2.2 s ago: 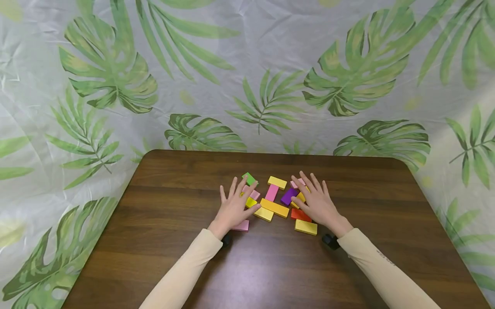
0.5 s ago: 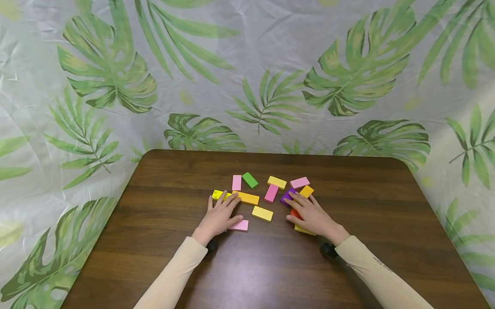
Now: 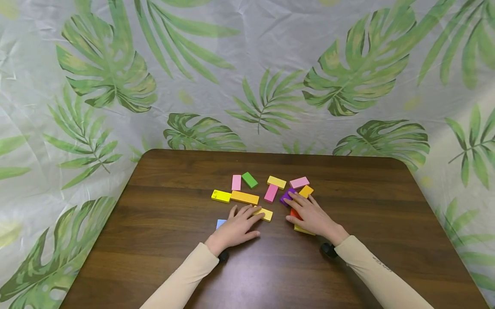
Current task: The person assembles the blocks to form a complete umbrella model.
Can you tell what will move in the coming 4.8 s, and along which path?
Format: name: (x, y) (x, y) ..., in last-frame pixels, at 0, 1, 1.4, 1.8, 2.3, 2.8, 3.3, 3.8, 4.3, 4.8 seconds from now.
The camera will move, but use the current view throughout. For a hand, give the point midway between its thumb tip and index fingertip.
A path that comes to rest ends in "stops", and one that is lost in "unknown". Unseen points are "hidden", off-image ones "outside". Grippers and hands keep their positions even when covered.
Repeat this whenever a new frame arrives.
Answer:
pale yellow block: (265, 214) (269, 218) (270, 220) (272, 221) (273, 226) (274, 229) stops
purple block: (288, 197) (281, 201) (280, 203) (279, 203) (275, 206) (273, 209) stops
left hand: (265, 222) (272, 229) (272, 231) (274, 235) (274, 237) stops
right hand: (288, 208) (282, 215) (284, 213) (284, 213) (281, 215) stops

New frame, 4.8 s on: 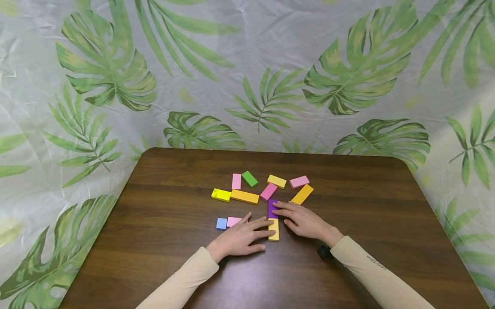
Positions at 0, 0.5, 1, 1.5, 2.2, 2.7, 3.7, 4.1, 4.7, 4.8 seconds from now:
pale yellow block: (274, 229) (274, 231) (274, 231) (274, 235) (273, 235) (274, 236) stops
purple block: (273, 209) (272, 209) (272, 207) (272, 211) (273, 213) (273, 214) (274, 217) stops
left hand: (273, 238) (276, 235) (280, 230) (279, 233) (275, 235) unknown
right hand: (281, 216) (280, 207) (277, 199) (279, 200) (279, 202) stops

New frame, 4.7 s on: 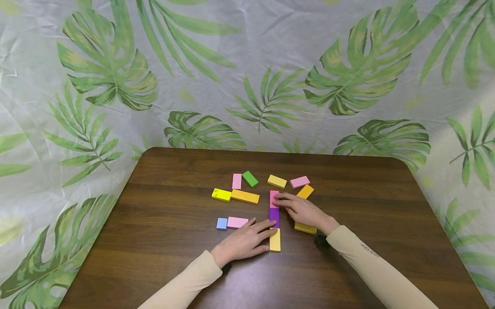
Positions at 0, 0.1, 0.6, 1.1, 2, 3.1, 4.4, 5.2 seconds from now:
left hand: (276, 238) (276, 235) (281, 222) unknown
right hand: (282, 204) (283, 203) (289, 194) (295, 192) (291, 189) (291, 179) (304, 193) (300, 191)

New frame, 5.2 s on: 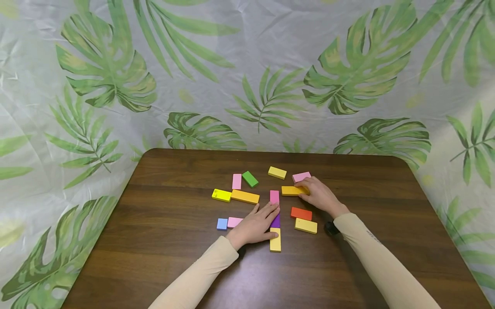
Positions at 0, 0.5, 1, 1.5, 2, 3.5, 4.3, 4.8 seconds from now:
green block: (250, 179) (250, 179) (250, 179) (250, 179) (250, 179) (250, 179) (250, 177) (240, 174)
light pink block: (237, 182) (237, 182) (237, 182) (237, 182) (237, 182) (237, 182) (236, 179) (227, 176)

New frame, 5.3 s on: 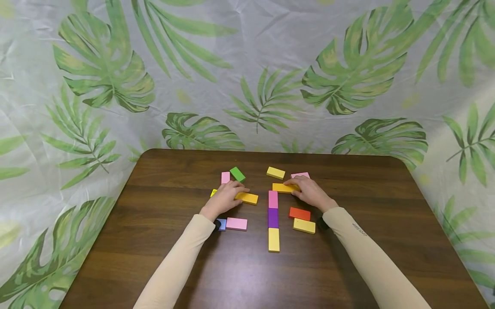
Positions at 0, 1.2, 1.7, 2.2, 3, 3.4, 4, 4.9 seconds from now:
long orange block: (245, 197) (250, 195) (254, 185) (259, 185) stops
left hand: (249, 195) (253, 192) (258, 184) (263, 184) (264, 191) (265, 193) (266, 193) (276, 197)

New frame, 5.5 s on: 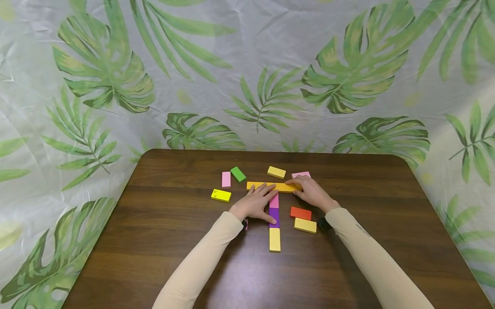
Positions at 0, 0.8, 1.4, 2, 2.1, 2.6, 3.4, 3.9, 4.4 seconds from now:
red block: (301, 214) (301, 214) (301, 214) (298, 212) (298, 212) (302, 208) (305, 206) (309, 201) (311, 198)
right hand: (292, 187) (295, 185) (300, 191) (295, 211) (295, 212) (301, 205) (304, 205) (307, 199) (310, 197)

